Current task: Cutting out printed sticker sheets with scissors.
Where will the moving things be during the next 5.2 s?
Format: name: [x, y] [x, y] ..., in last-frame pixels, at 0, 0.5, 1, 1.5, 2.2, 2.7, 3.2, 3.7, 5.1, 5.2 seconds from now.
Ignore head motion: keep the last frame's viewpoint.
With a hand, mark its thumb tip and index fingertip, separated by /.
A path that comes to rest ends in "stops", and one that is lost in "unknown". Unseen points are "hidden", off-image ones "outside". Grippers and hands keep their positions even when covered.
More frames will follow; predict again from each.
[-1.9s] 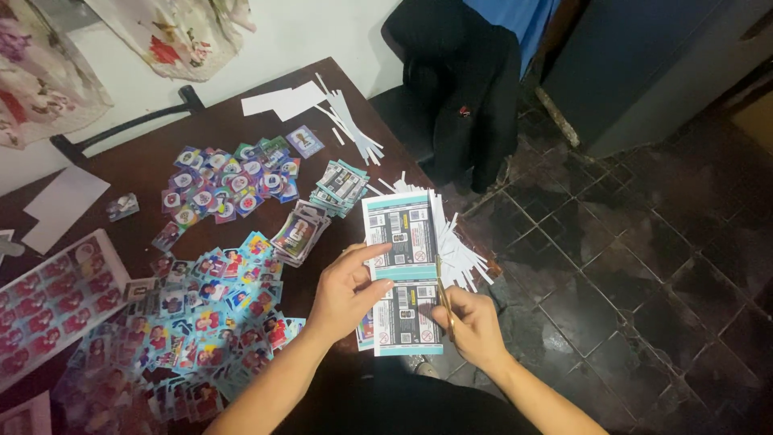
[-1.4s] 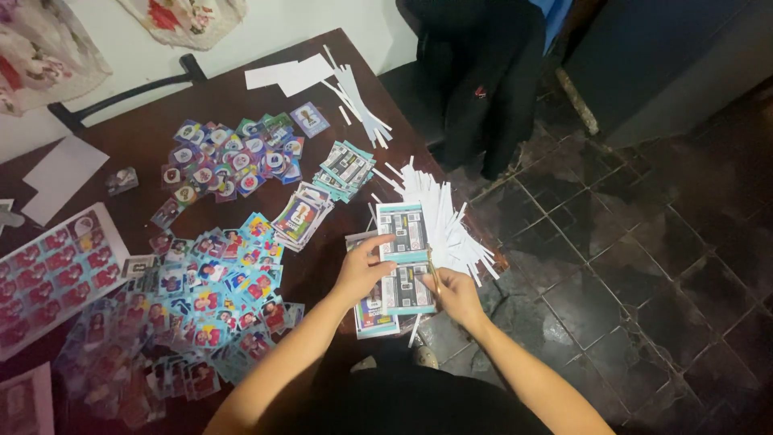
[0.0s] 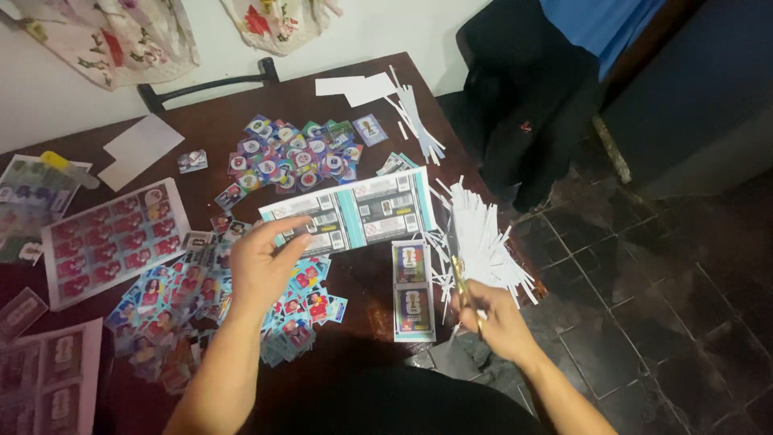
gold-handled scissors: [458, 266] [452, 272] [455, 275] [466, 289] [479, 288] [472, 282] [473, 251] [487, 210] [481, 288] [481, 288]
black and teal two-panel printed sheet: [348, 216] [359, 220] [361, 223] [371, 223] [393, 235] [411, 250] [415, 264] [445, 248] [435, 182] [434, 182]
left hand: [310, 241]/[306, 220] [318, 240]/[312, 220] [320, 242]/[315, 222] [329, 241]/[325, 222] [351, 252]/[351, 232] [377, 262]/[378, 246] [393, 252]/[402, 241] [438, 265]/[441, 240] [434, 223]/[425, 175] [433, 223]/[425, 175]
right hand: [457, 308]/[459, 306] [455, 315]/[450, 312] [460, 321]/[456, 318] [459, 320]/[463, 326] [475, 321]/[474, 327] [469, 308]/[467, 319] [464, 282]/[477, 280] [459, 251]/[461, 248] [490, 336]/[481, 332] [491, 337]/[481, 332]

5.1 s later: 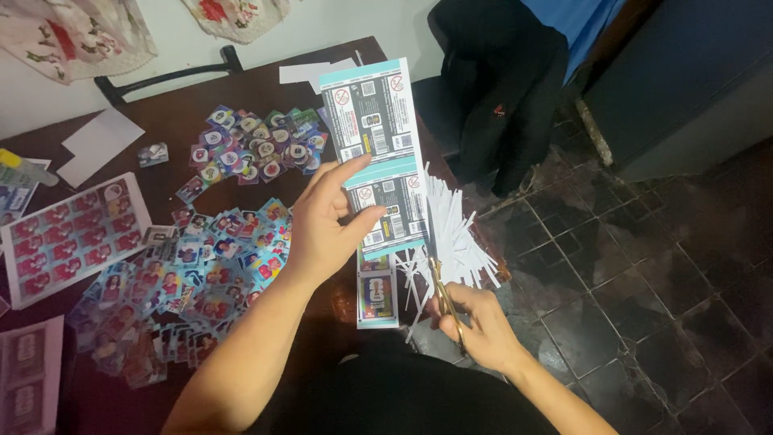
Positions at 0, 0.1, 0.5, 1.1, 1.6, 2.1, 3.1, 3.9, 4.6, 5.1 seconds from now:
gold-handled scissors: [436, 273] [435, 273] [435, 274] [435, 274] [435, 273] [434, 275] [440, 270] [445, 272] [450, 275] [456, 276]
black and teal two-panel printed sheet: [379, 167] [378, 167] [376, 168] [375, 165] [373, 167] [372, 171] [392, 196] [409, 230] [417, 240] [426, 242]
left hand: [380, 208]/[368, 159] [380, 209]/[368, 159] [378, 209]/[367, 160] [375, 209]/[363, 160] [374, 210]/[361, 160] [375, 215]/[361, 165] [391, 239]/[384, 190] [402, 271]/[401, 222] [410, 278]/[410, 231] [418, 279]/[420, 235]
right hand: [439, 320]/[439, 317] [440, 321]/[438, 317] [440, 322]/[437, 317] [441, 324]/[438, 319] [432, 326]/[439, 324] [433, 325]/[443, 327] [434, 309]/[441, 316] [443, 301]/[434, 302] [440, 299]/[438, 300] [446, 293]/[445, 298]

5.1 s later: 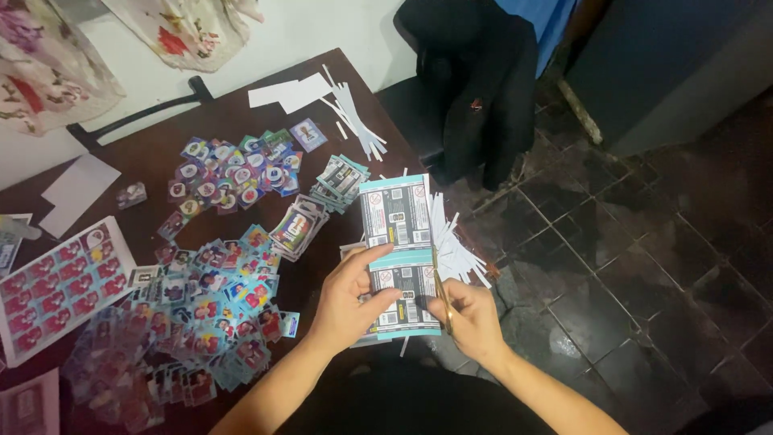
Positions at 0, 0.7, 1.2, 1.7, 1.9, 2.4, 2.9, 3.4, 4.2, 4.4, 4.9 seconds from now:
gold-handled scissors: [438, 284] [425, 269] [423, 311] [369, 327] [362, 326] [358, 331] [358, 331] [361, 330] [357, 329] [358, 328] [435, 341]
black and teal two-panel printed sheet: [400, 256] [394, 267] [295, 267] [226, 308] [219, 311] [214, 317] [208, 319] [199, 324] [218, 335] [222, 332] [226, 241]
left hand: [396, 295]/[393, 249] [390, 295]/[387, 259] [315, 278]/[323, 238] [289, 296]/[312, 253] [287, 299]/[310, 257] [285, 304]/[309, 260] [283, 304]/[307, 261] [281, 307]/[305, 262] [285, 319]/[311, 273] [288, 321]/[316, 274] [249, 253]/[254, 221]
right hand: [429, 303]/[431, 308] [424, 290]/[426, 305] [435, 336]/[450, 335] [386, 370]/[402, 365] [379, 373]/[394, 368] [376, 377]/[390, 371] [376, 378]/[390, 370] [378, 380]/[396, 377] [371, 378]/[402, 373] [375, 373]/[402, 372] [444, 380]/[461, 388]

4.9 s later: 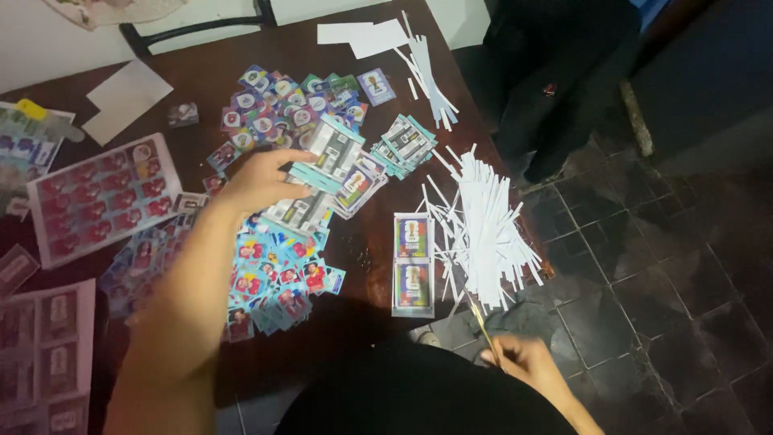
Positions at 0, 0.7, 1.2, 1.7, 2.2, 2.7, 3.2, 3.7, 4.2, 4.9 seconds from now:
gold-handled scissors: [478, 317] [508, 376] [513, 352] [483, 332] [487, 326] [503, 293] [510, 294] stops
black and teal two-panel printed sheet: [315, 176] [394, 143] [412, 140] stops
colourful two-panel trophy logo sheet: [413, 263] [413, 263] [413, 263] [413, 265] [406, 254] [404, 261] [420, 264] [430, 271] [431, 273] [440, 278]
left hand: [309, 194]/[318, 160] [368, 158]/[376, 134] [390, 174]/[391, 153] [405, 278]/[383, 244] [387, 259]/[378, 240] [367, 245]/[382, 238] [376, 245]/[399, 243] [381, 250]/[405, 249] [381, 250]/[406, 247] [391, 253]/[415, 251]
right hand: [483, 356]/[499, 366] [524, 423]/[527, 422] [516, 396]/[526, 400] [491, 373]/[503, 380] [492, 366]/[502, 376] [507, 342]/[512, 334] [517, 346]/[518, 332] [522, 343]/[522, 337] [518, 342]/[529, 345] [513, 341]/[539, 342]

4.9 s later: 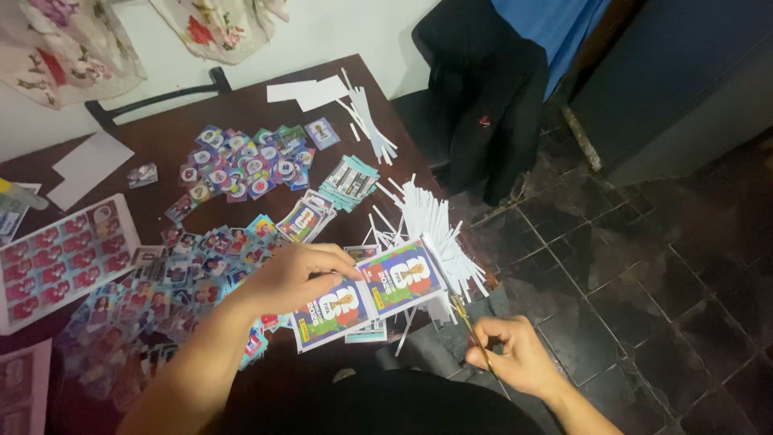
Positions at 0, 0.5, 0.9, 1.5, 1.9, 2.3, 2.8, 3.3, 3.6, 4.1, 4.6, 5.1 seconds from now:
gold-handled scissors: [459, 308] [458, 288] [449, 311] [439, 306] [438, 304] [439, 305] [440, 305] [435, 304] [433, 303] [423, 305] [465, 343] [470, 347]
colourful two-panel trophy logo sheet: [367, 294] [375, 270] [365, 232] [388, 248] [388, 250] [390, 251] [384, 251] [383, 268] [384, 272] [351, 261] [286, 240] [299, 214]
left hand: [335, 280]/[358, 277] [349, 268]/[367, 260] [350, 235]/[374, 211] [378, 255]/[409, 228] [379, 256]/[409, 230] [379, 257]/[411, 232] [378, 259]/[407, 232] [385, 268]/[414, 242] [385, 269]/[414, 243] [364, 264]/[389, 233] [291, 252]/[303, 232] [308, 217]/[314, 200]
right hand: [462, 355]/[488, 354] [460, 324]/[474, 335] [458, 345]/[475, 342] [452, 344]/[460, 347] [453, 343]/[460, 348] [454, 345]/[464, 354] [454, 341]/[462, 352] [448, 345]/[469, 353] [450, 335]/[461, 352] [437, 343]/[456, 353] [476, 378]/[492, 390] [479, 385]/[498, 400]

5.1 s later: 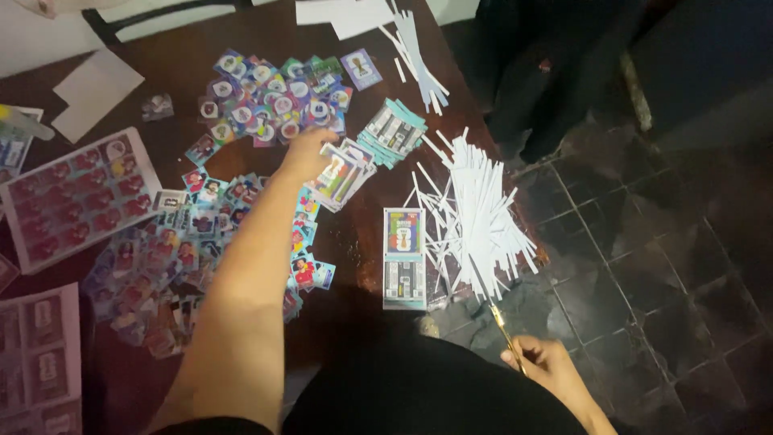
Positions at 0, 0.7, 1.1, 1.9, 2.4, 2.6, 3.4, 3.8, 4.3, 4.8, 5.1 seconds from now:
gold-handled scissors: [498, 317] [501, 298] [487, 192] [574, 196] [591, 179] [590, 173] [514, 249] stops
colourful two-panel trophy logo sheet: [336, 173] [383, 192] [383, 192] [383, 192] [383, 192] [383, 192] hidden hidden hidden hidden hidden
sheet with one rainbow and one black panel: [403, 257] [422, 230] [469, 237] [502, 201] [519, 240] [513, 240] [483, 205] [477, 205] [478, 203] [465, 211] [468, 226]
left hand: [328, 161]/[336, 142] [394, 213]/[389, 186] [426, 195]/[427, 146] [472, 232]/[470, 189] [396, 216]/[404, 193] [403, 226]/[412, 201] [383, 209]/[385, 185] [382, 213]/[383, 189] [380, 213]/[382, 189] [373, 217]/[375, 192] [377, 230]/[380, 204]
right hand: [504, 356]/[522, 371] [497, 329]/[515, 338] [461, 237]/[474, 231] [510, 241]/[516, 236] [543, 240]/[553, 233] [542, 236]/[549, 228] [514, 309]/[504, 298] [520, 313]/[506, 301] [506, 306]/[506, 309] [503, 309]/[510, 314] [514, 317]/[509, 313]

